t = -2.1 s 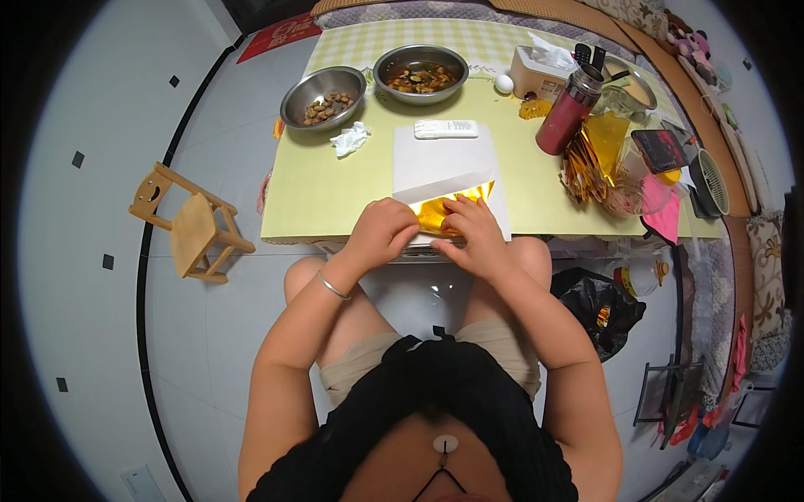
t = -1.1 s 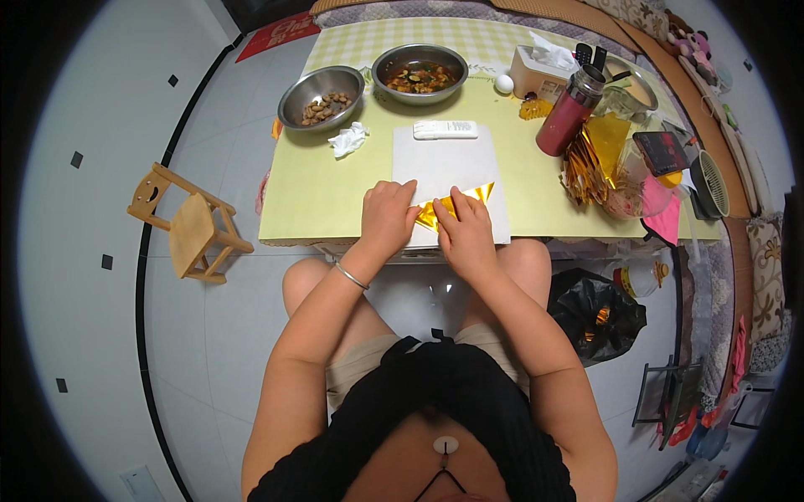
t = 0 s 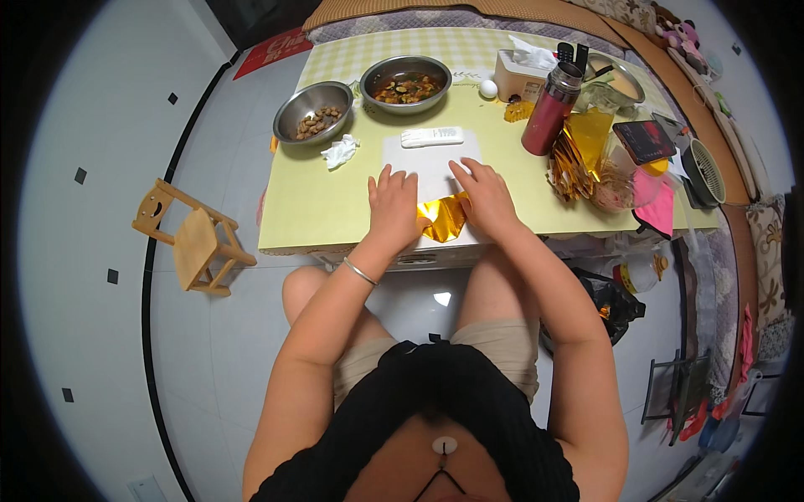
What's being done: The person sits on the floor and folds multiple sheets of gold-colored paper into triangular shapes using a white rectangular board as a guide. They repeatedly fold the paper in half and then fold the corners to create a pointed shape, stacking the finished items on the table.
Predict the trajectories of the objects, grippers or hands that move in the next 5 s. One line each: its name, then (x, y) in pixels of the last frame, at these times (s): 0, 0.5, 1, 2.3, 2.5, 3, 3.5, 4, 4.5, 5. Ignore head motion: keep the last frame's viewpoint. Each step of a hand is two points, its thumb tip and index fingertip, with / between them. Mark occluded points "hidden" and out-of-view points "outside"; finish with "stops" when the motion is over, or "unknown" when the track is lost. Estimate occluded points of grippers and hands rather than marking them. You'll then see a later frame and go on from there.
gold foil paper sheet: (442, 217) (444, 220) (437, 216) (418, 187) (420, 189) (456, 195) (542, 154) (593, 137) stops
left hand: (422, 212)/(417, 188) (430, 232)/(429, 202) (446, 275)/(447, 221) (369, 201)/(369, 196) (372, 204)/(372, 195) (405, 209)/(405, 205) (512, 183)/(507, 182) (584, 161)/(582, 170) (499, 207)/(485, 200) (412, 244)/(414, 236)
right hand: (469, 195)/(453, 164) (455, 213)/(442, 193) (454, 232)/(454, 184) (468, 196)/(464, 193) (473, 196)/(467, 192) (501, 209)/(497, 210) (611, 217)/(607, 199) (596, 252)/(587, 244) (538, 248)/(533, 241) (484, 238)/(481, 225)

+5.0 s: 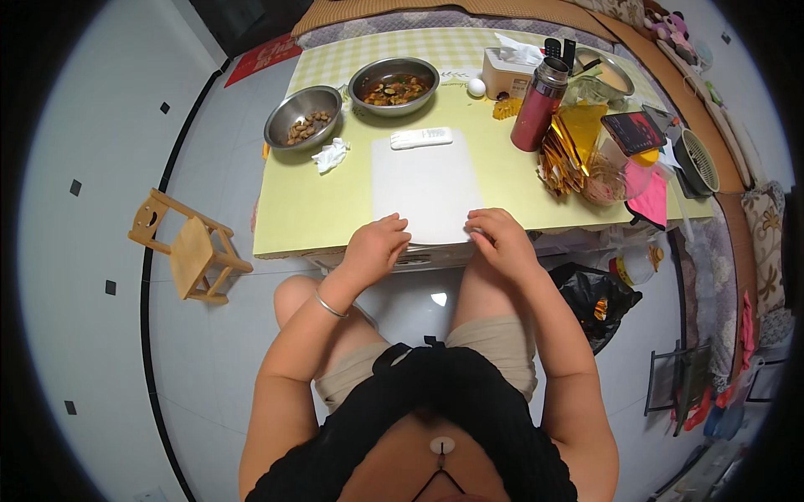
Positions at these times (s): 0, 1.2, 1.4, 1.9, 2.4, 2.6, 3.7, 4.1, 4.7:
gold foil paper sheet: (426, 195) (419, 185) (420, 181) (421, 179) (426, 177) (421, 178) (423, 184) (423, 193) (426, 194)
left hand: (404, 245)/(406, 237) (395, 214)/(390, 206) (389, 197)/(378, 203) (383, 194)/(375, 203) (412, 206)/(423, 189) (422, 240)/(422, 195) (379, 184)/(379, 189) (381, 199)/(374, 205) (393, 201)/(394, 183)
right hand: (476, 236)/(472, 224) (467, 188)/(469, 188) (465, 181)/(474, 186) (462, 179)/(475, 184) (456, 176)/(468, 150) (421, 229)/(427, 187) (464, 163)/(465, 172) (466, 185)/(471, 194) (470, 188)/(475, 189)

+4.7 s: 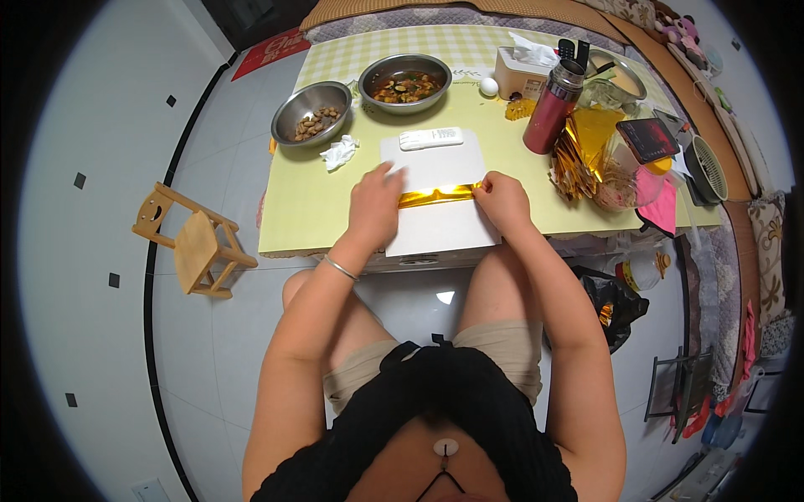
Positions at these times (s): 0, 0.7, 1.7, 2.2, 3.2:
gold foil paper sheet: (436, 195) (441, 195) (440, 195) (444, 190) (390, 195)
left hand: (402, 200)/(404, 182) (446, 229)/(439, 186) (426, 203)/(420, 204) (426, 198)/(422, 199) (371, 208)/(388, 205)
right hand: (481, 190)/(486, 190) (441, 232)/(451, 188) (454, 201)/(453, 199) (460, 192)/(461, 190) (474, 236)/(456, 220)

